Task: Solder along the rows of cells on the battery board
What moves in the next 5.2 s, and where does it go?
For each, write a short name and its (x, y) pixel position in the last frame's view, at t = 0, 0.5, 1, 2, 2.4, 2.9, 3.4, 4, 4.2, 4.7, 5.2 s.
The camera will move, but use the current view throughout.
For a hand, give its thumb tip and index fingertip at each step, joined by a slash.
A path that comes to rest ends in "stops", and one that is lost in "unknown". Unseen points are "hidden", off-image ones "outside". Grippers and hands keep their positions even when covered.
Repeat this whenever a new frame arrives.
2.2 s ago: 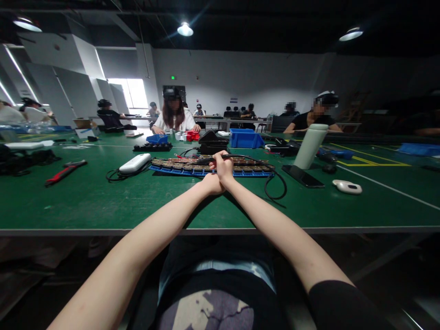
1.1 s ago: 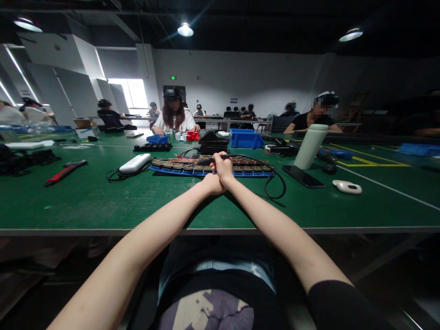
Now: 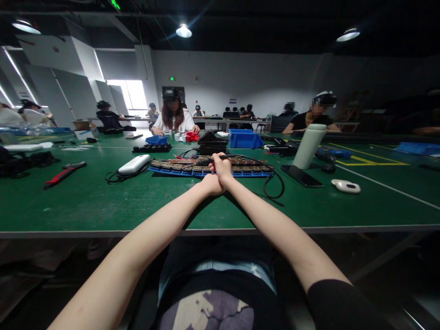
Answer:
black corded soldering iron: (210, 160) (210, 160) (213, 158) (218, 156) (218, 157) (219, 157) (219, 157) (220, 152) (220, 151) (215, 148) (203, 144)
left hand: (224, 186)/(226, 182) (225, 185)/(226, 181) (229, 184)/(225, 184) (231, 184)/(223, 187) (231, 184)/(223, 187) (232, 184)/(223, 186) (232, 184)/(223, 187) (219, 159)/(217, 155) (220, 157)/(219, 154) (214, 154)/(215, 151) (204, 147)/(203, 146)
right hand: (212, 155)/(213, 159) (211, 155)/(212, 159) (216, 152)/(216, 155) (223, 150)/(223, 153) stops

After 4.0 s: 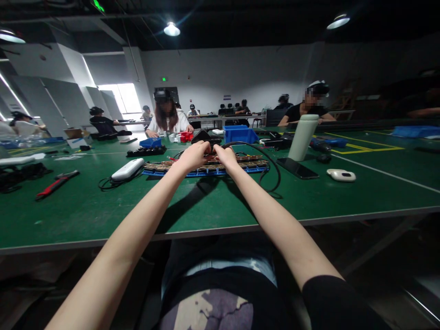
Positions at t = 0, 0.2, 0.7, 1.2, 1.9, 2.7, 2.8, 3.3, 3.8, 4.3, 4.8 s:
black corded soldering iron: (212, 149) (212, 149) (206, 146) (194, 143) (188, 137) (188, 138) (188, 138) (187, 138) (186, 138) (185, 137) (182, 136)
left hand: (211, 157)/(209, 153) (212, 155)/(211, 152) (206, 152)/(206, 149) (195, 146)/(194, 145) (190, 143)/(190, 142) (190, 143)/(190, 142) (190, 143)/(190, 142) (191, 140)/(189, 144) (189, 138)/(188, 143) (187, 138)/(187, 142) (185, 138)/(186, 140)

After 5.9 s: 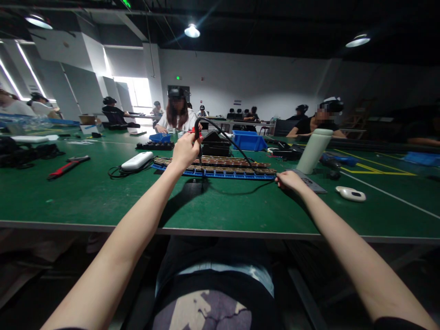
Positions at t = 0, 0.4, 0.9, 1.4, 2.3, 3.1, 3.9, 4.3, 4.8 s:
right hand: (277, 175)/(275, 182) (276, 177)/(277, 185) (264, 182)/(265, 188) stops

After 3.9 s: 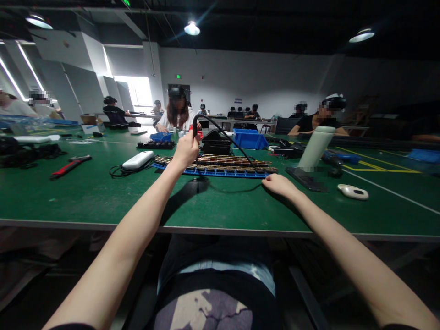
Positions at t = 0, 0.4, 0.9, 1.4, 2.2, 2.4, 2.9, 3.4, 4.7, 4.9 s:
black corded soldering iron: (195, 132) (197, 134) (197, 134) (198, 134) (197, 134) (200, 137) (204, 143) stops
left hand: (197, 136)/(201, 135) (200, 137)/(200, 137) (200, 137)/(199, 136) (200, 137)/(201, 136) (199, 137)/(202, 135) (202, 138)/(206, 138) (207, 141)/(210, 144) stops

